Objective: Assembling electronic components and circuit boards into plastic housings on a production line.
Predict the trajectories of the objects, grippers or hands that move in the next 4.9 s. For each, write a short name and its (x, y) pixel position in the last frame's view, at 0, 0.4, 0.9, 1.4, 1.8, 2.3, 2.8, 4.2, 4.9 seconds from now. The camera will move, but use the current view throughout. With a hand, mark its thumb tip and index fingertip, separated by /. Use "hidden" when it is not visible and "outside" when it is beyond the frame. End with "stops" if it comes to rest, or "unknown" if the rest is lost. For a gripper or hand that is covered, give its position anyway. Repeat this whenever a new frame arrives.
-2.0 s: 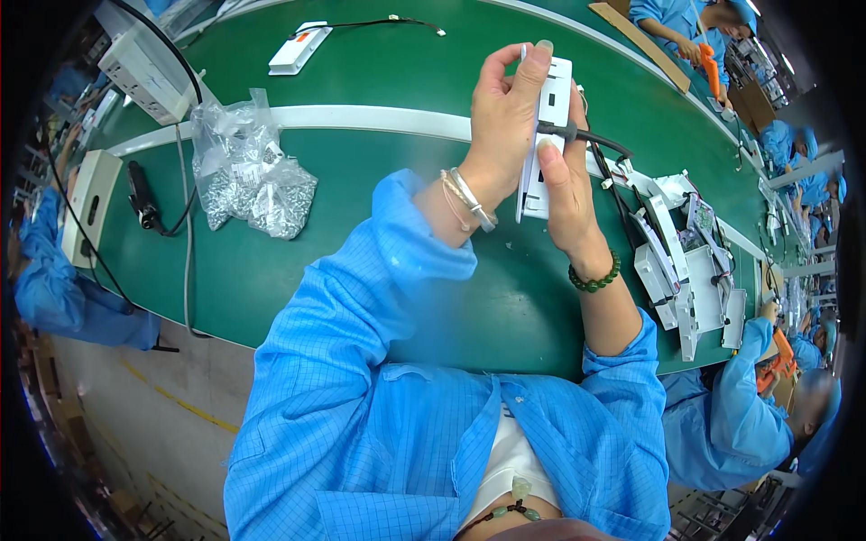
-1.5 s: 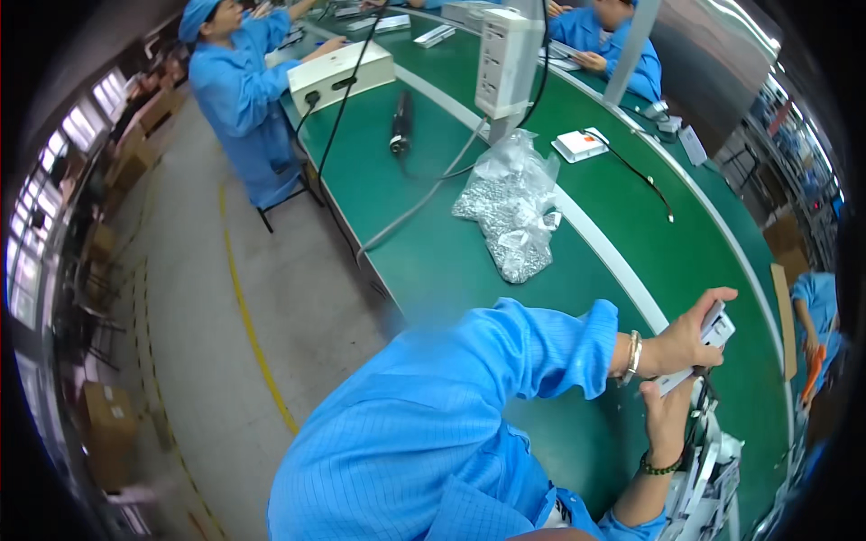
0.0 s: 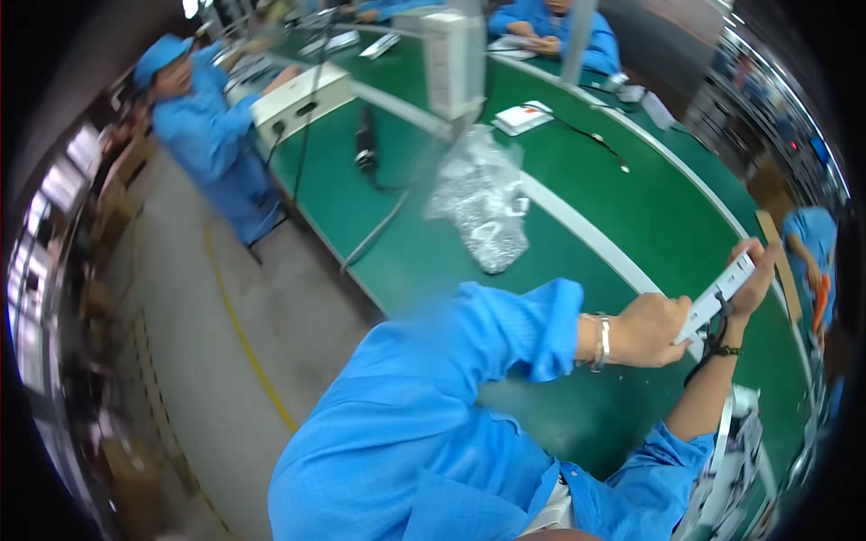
white plastic housing with circuit board and cable: (714, 298) (650, 192) (557, 143) stops
white plastic housing with circuit board and cable: (743, 393) (743, 393) (743, 393) (796, 348) (782, 263) (715, 239) (699, 254) (675, 298) (692, 301)
left hand: (682, 338)/(673, 312) (658, 211)/(653, 213) (638, 193)/(639, 162) (650, 292)/(668, 260) (693, 295)/(698, 279) (625, 208)/(628, 231) (593, 183)/(657, 242) (686, 268)/(661, 287) (699, 264)/(694, 292)
right hand: (768, 246)/(737, 252) (784, 254)/(779, 234) (738, 432)/(763, 396) (786, 345)/(805, 322) (813, 245)/(805, 241) (756, 265)/(722, 252) (730, 289)/(710, 268) (679, 296)/(688, 269) (702, 300)/(707, 271)

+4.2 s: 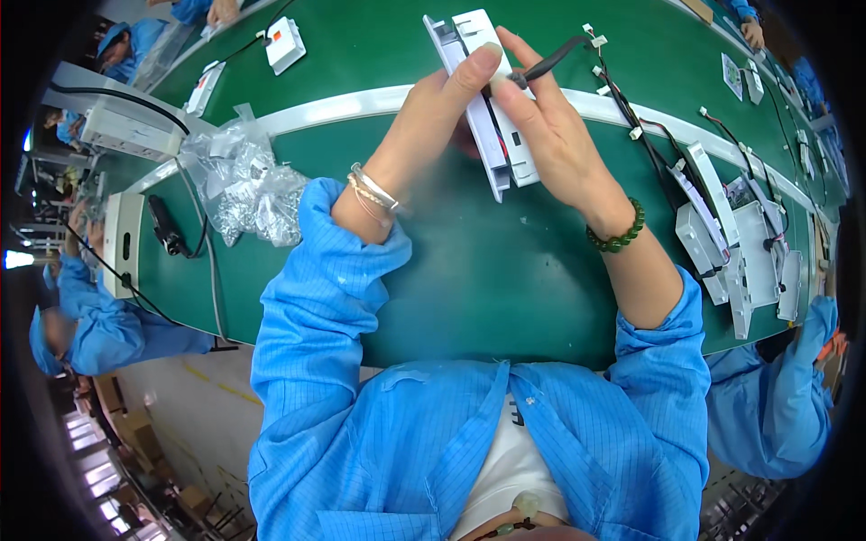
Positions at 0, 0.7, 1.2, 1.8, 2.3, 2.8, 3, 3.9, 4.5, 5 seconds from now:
white plastic housing with circuit board and cable: (492, 101) (533, 85) (536, 92) (557, 84) (557, 84) (564, 100) (544, 119) (561, 52) (466, 15) (332, 37)
left hand: (484, 47)/(495, 89) (502, 26)/(543, 63) (504, 34)/(494, 19) (522, 27)/outside (524, 25)/outside (550, 70)/outside (574, 129)/(506, 27) (563, 124)/(522, 86) (464, 31)/(452, 26) (394, 53)/(362, 30)
right hand: (507, 89)/(508, 42) (547, 69)/(540, 26) (538, 75)/(521, 33) (559, 67)/(552, 7) (552, 69)/(551, 7) (532, 165)/(548, 29) (537, 171)/(556, 48) outside outside (656, 41)/(685, 51)

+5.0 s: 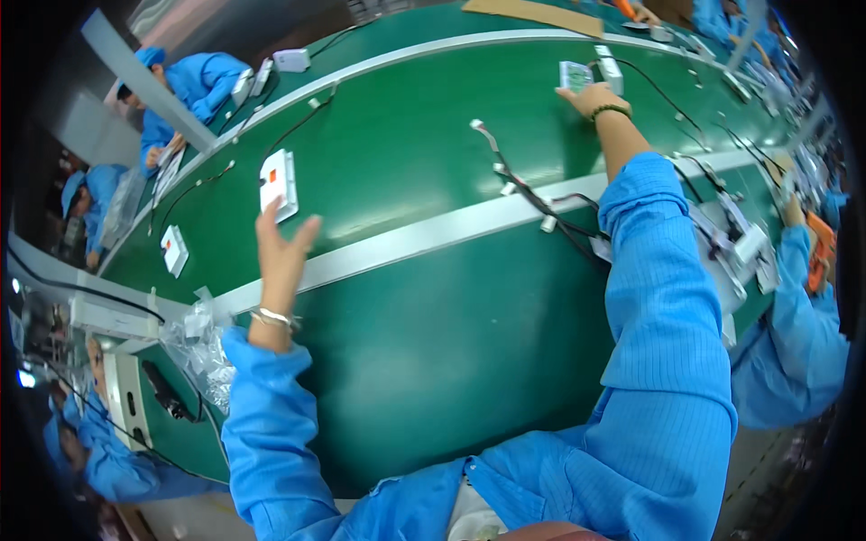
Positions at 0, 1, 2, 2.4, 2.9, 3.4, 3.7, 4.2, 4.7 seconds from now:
white plastic housing with circuit board and cable: (605, 70) (466, 144) (409, 159) (371, 164) (355, 213) (383, 199) (399, 237) (474, 269) (495, 195)
left hand: (309, 216)/(277, 197) (500, 216)/(435, 148) (363, 157)/(368, 151) (234, 185)/(291, 167) (258, 211)/(328, 185) (303, 205)/(351, 174) (413, 281)/(382, 183) (501, 351)/(487, 274) (498, 319)/(464, 274)
right hand: (555, 89)/(587, 82) (496, 160)/(524, 142) (439, 132)/(445, 132) (368, 166)/(374, 124) (343, 233)/(345, 163) (347, 246)/(356, 148) (373, 359)/(366, 186) (434, 287)/(400, 196) (465, 77)/(445, 144)

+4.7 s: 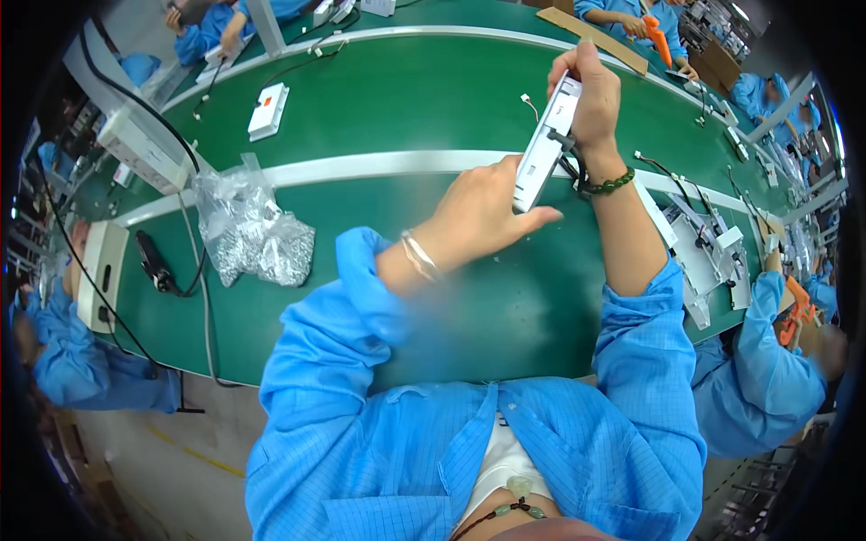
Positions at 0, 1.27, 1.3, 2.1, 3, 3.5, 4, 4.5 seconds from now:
white plastic housing with circuit board and cable: (547, 142) (326, 93) stops
white plastic housing with circuit board and cable: (729, 238) (738, 236) (737, 237) (514, 127) (393, 79) (422, 42) (419, 114) (439, 122)
left hand: (546, 213)/(523, 180) (402, 129)/(389, 105) (411, 138)/(400, 114) (417, 93)/(502, 122) (425, 112)/(362, 36) (441, 69)/(407, 39) (435, 82)/(420, 101) (448, 84)/(427, 111)
right hand: (580, 48)/(544, 84) (725, 233)/(721, 218) (724, 240)/(721, 224) (489, 51)/(485, 71) (469, 45)/(438, 62) (480, 193)/(450, 136) (489, 194)/(449, 204) (474, 185)/(470, 143)

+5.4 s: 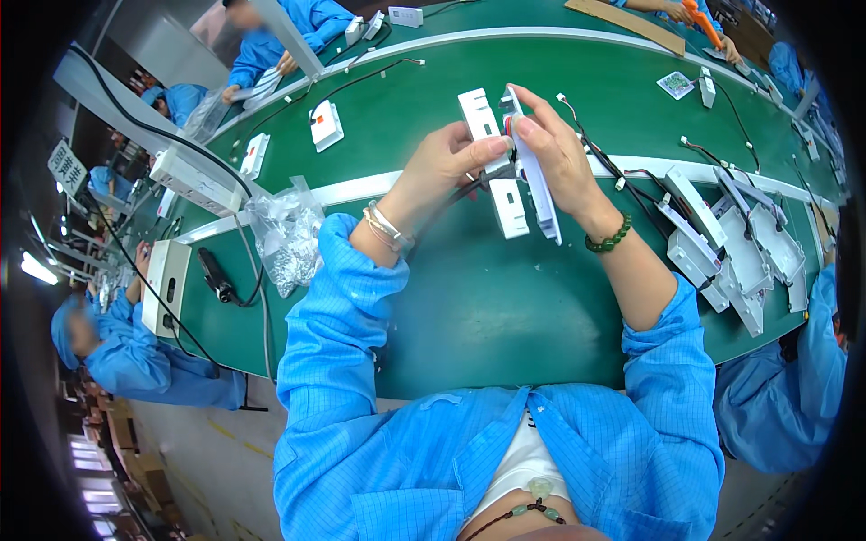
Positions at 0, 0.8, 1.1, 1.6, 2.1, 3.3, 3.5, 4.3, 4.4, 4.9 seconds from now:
white plastic housing with circuit board and cable: (501, 162) (516, 170) (510, 171) (501, 122) (489, 125) (510, 152) (491, 149) (490, 146) (490, 154) (553, 191)
left hand: (503, 142)/(499, 142) (511, 149)/(509, 144) (527, 150)/(517, 152) (529, 194)/(514, 165) (476, 143)/(471, 116) (472, 153)/(466, 121) (467, 151)/(468, 129) (497, 137)/(486, 105) (525, 155)/(494, 107) (577, 224)/(567, 165)
right hand: (521, 123)/(513, 91) (511, 126)/(500, 98) (516, 126)/(503, 102) (544, 89)/(536, 88) (566, 115)/(542, 111) (505, 165)/(514, 110) (489, 155)/(515, 99) (491, 148)/(490, 89) (494, 171)/(493, 94) (600, 87)/(567, 94)

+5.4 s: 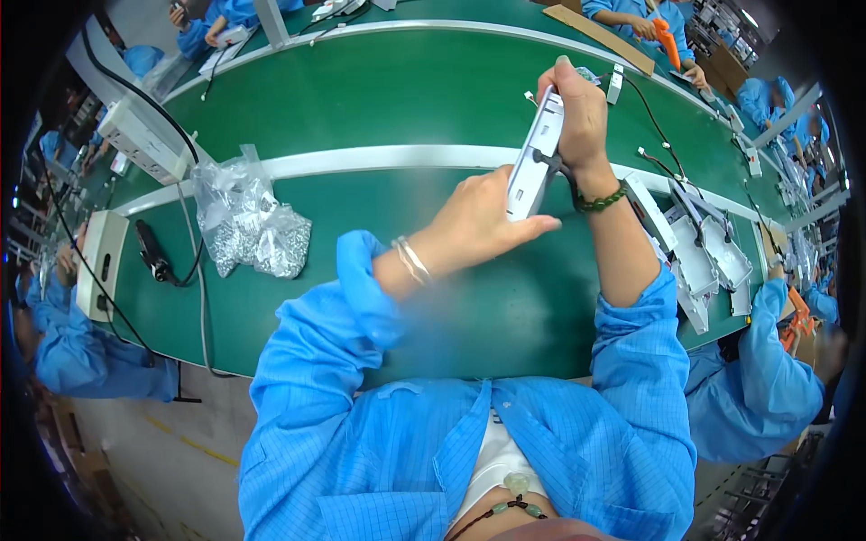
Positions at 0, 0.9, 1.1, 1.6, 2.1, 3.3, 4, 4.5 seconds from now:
white plastic housing with circuit board and cable: (537, 156) (544, 134) (553, 130) (560, 137) (518, 138) (281, 89) stops
white plastic housing with circuit board and cable: (613, 84) (613, 84) (613, 84) (613, 84) (613, 84) (567, 67) (456, 151) (484, 95)
left hand: (548, 222)/(522, 189) (525, 186)/(498, 161) (532, 194)/(509, 172) (534, 198)/(517, 160) (520, 194)/(498, 175) (426, 134)/(416, 114) (396, 106)/(441, 134) (371, 136)/(459, 145)
right hand: (564, 65)/(538, 102) (562, 69)/(552, 76) (487, 118)/(511, 126) (660, 75)/(590, 61) (531, 61)/(513, 85) (558, 62)/(573, 78) (518, 106)/(494, 102) (540, 106)/(517, 106)

